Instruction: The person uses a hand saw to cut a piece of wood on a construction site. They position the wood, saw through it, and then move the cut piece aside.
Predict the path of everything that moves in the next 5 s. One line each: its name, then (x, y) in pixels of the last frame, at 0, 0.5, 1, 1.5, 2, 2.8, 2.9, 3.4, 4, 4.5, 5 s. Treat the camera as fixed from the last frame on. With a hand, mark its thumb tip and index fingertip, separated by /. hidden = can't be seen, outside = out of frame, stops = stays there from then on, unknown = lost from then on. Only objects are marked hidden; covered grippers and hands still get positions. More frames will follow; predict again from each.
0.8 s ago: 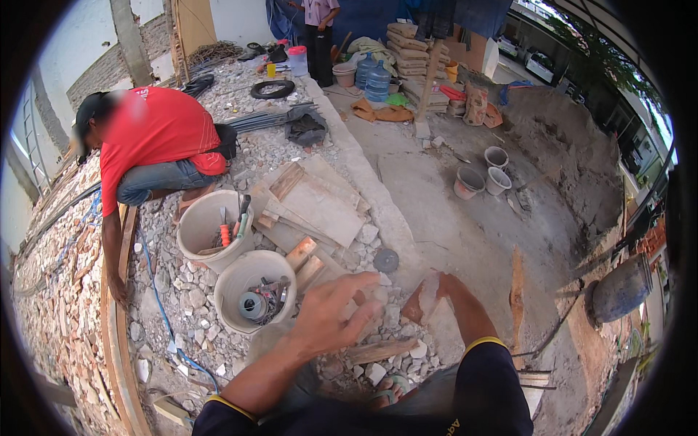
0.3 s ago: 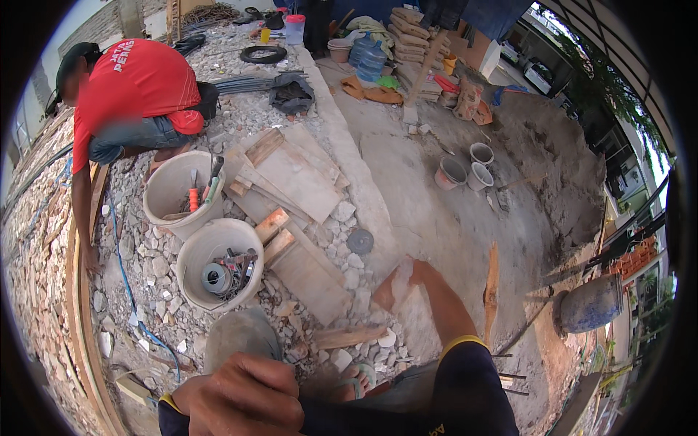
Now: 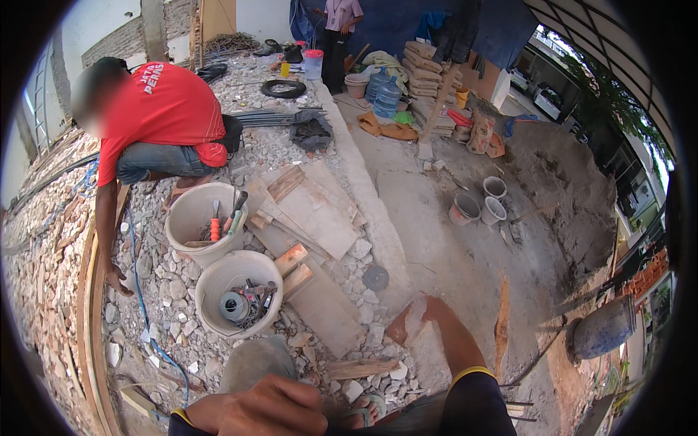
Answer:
cream power strip with blue cable: (138, 401) (138, 401) (138, 401) (138, 401) (138, 401) (138, 401) (138, 401) (108, 318) (115, 347) (129, 374) (130, 389)
white plug with beige cord: hidden hidden hidden hidden hidden (145, 319) (145, 319) (156, 328) (172, 339) (180, 357) (182, 377)
left hand: outside (352, 369)/(367, 335) (349, 364)/(360, 334) (348, 361)/(363, 330) (357, 351)/(361, 324) (158, 354)/(159, 353) (151, 346)/(149, 343) (147, 333)/(144, 316) (167, 339)/(174, 350) (169, 356)/(186, 355) (177, 381)/(182, 366)
right hand: (422, 319)/(421, 295) (421, 320)/(430, 293) (416, 319)/(424, 292) (415, 317)/(423, 295) (425, 319)/(421, 292) (438, 320)/(429, 298) (437, 315)/(428, 295) (447, 286)/(435, 268) (280, 289)/(265, 278) (181, 356)/(161, 343) (196, 387)/(193, 371)

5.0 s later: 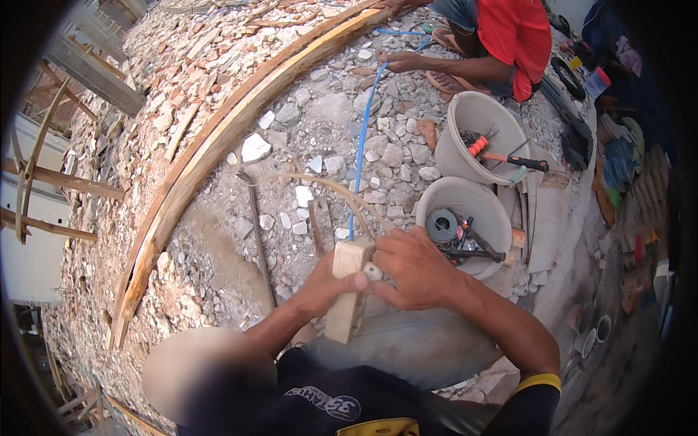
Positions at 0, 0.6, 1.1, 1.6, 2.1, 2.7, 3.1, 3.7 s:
cream power strip with blue cable: (349, 291) (268, 265) (385, 140) stops
white plug with beige cord: (372, 271) (412, 273) (405, 392) (445, 396) (436, 370) (434, 363) (441, 371) (453, 225)
left hand: (368, 275)/(371, 251) (286, 243)/(283, 239) (302, 197)/(271, 183) (280, 165)/(276, 148) (393, 82)/(382, 80) (394, 107)/(392, 105) (399, 223)/(394, 221) (395, 263)/(381, 265)
right hand: (375, 290)/(385, 270) (413, 285)/(428, 265) (425, 401)/(417, 377) (450, 409)/(437, 389) (440, 385)/(438, 365) (432, 378)/(437, 357) (443, 383)/(444, 362) (454, 234)/(437, 228)

